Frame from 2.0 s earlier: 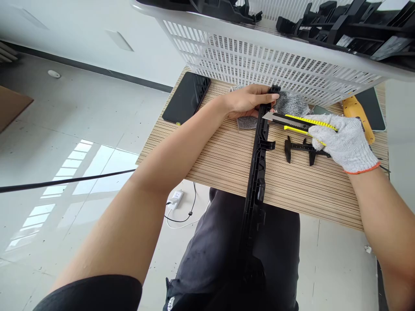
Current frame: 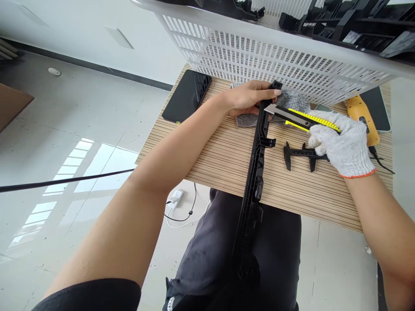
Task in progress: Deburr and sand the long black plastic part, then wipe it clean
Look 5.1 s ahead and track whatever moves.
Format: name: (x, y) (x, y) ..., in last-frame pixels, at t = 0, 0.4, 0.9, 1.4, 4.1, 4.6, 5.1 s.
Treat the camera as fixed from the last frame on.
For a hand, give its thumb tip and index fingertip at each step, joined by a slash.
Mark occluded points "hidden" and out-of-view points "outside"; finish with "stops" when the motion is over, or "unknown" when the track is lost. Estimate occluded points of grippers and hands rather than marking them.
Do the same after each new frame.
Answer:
yellow utility knife: (303, 119) (307, 121) (304, 121) (307, 120) (295, 130) stops
right hand: (311, 127)/(308, 112) (306, 137)/(322, 124) (305, 132)/(301, 115) (313, 128)/(305, 119) (293, 139)/(294, 118) stops

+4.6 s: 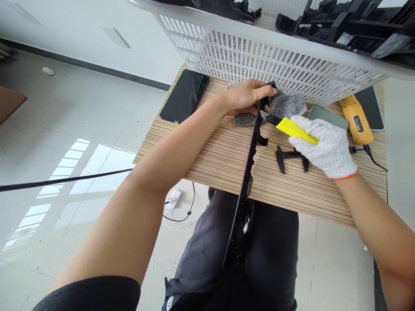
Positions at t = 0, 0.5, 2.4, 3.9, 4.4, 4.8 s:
long black plastic part: hidden (245, 182) hidden (241, 184) (239, 193) (238, 197)

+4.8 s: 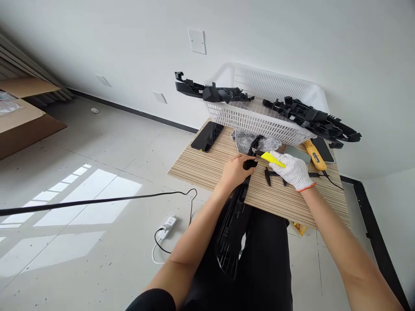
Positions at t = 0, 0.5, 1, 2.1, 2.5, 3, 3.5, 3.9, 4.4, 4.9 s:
yellow utility knife: (270, 158) (272, 158) (271, 158) (271, 155) (271, 157) (271, 157) (271, 157) (269, 156) (280, 155) (287, 166)
left hand: (255, 167)/(255, 158) (254, 167)/(254, 158) (253, 168)/(254, 158) (254, 168)/(254, 158) (255, 168)/(254, 158) (255, 168)/(254, 158) (254, 168)/(254, 158) (253, 159)/(243, 145) (228, 235)/(228, 213) (251, 256)/(247, 226)
right hand: (270, 163)/(271, 151) (272, 163)/(270, 153) (272, 163)/(271, 152) (273, 161)/(273, 150) (272, 163)/(271, 152) (272, 163)/(271, 152) (272, 162)/(271, 151) (271, 160)/(275, 151) (279, 160)/(287, 150) (300, 162)/(298, 155)

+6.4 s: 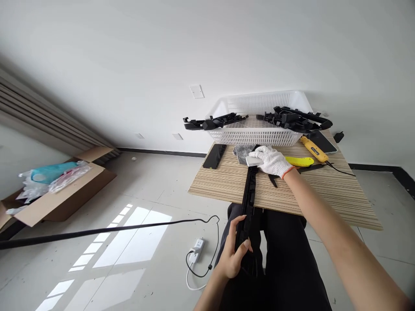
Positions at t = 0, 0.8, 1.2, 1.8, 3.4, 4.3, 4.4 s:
gray-green and white sanding block: (255, 160) (256, 151) (256, 158) (256, 157) hidden (257, 151) (254, 159)
left hand: (247, 239)/(243, 218) (246, 236)/(250, 238) (244, 236)/(250, 237) (244, 235)/(250, 237) (238, 232)/(245, 236) stops
right hand: (258, 164)/(250, 155) (251, 161)/(255, 144) (254, 159)/(254, 151) (255, 152)/(260, 153) unknown

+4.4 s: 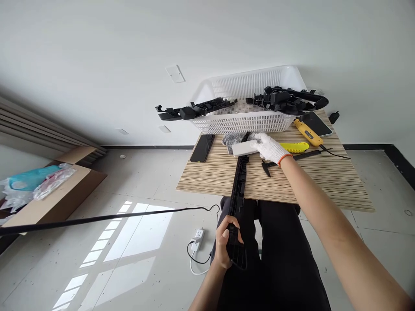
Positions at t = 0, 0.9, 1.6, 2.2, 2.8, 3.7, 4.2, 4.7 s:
gray-green and white sanding block: (245, 148) (253, 138) (250, 142) (250, 144) (253, 142) (251, 140) (251, 136) (247, 146)
right hand: (253, 140)/(256, 133) (259, 135)/(263, 133) (259, 135)/(260, 135) (258, 136)/(259, 140) (260, 133)/(262, 139) (259, 131)/(262, 133) (259, 129)/(265, 134) (256, 134)/(263, 135)

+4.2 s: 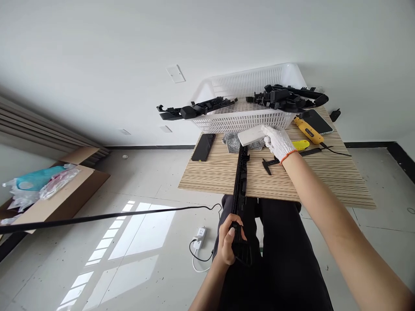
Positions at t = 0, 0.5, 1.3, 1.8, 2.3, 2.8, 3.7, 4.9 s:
gray-green and white sanding block: (251, 135) (248, 144) (253, 136) (245, 139) (251, 135) (248, 139) (243, 144) (245, 140)
right hand: (260, 127)/(266, 132) (256, 133)/(263, 133) (258, 130)/(265, 129) (247, 145)/(241, 139) (247, 143)/(252, 141) (247, 143)/(248, 142) (246, 144)/(247, 143) (244, 144)/(245, 142)

